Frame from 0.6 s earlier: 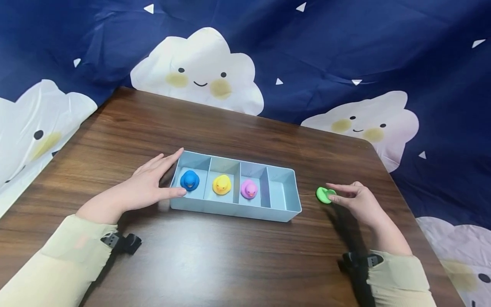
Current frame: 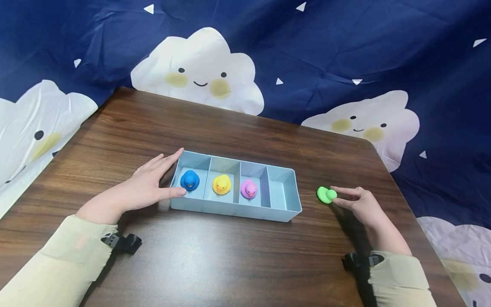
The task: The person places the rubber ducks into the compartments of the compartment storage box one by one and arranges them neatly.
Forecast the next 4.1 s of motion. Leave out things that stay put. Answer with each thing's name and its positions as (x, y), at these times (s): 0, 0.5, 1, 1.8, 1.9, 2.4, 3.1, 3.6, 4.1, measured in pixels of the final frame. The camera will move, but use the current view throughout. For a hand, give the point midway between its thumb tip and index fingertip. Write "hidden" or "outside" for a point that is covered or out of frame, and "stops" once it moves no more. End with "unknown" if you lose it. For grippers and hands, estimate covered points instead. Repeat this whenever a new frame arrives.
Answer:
green rubber duck: (326, 195) (325, 194) (324, 191) (321, 187) (320, 187) (320, 187) (317, 182) (314, 179) (307, 178)
right hand: (338, 193) (337, 193) (335, 190) (332, 186) (332, 186) (332, 186) (327, 182) (324, 180) (317, 179)

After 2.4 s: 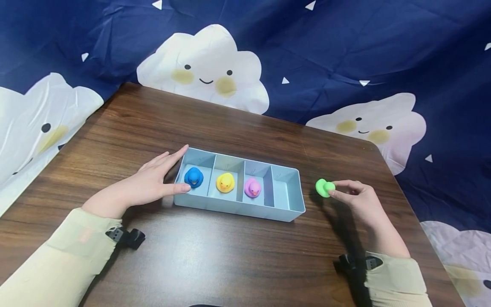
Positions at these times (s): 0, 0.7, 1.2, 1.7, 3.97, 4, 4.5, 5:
green rubber duck: (325, 188) (321, 183) (318, 180) (312, 179) (281, 191) stops
right hand: (336, 187) (332, 183) (329, 181) (322, 180) (289, 191) stops

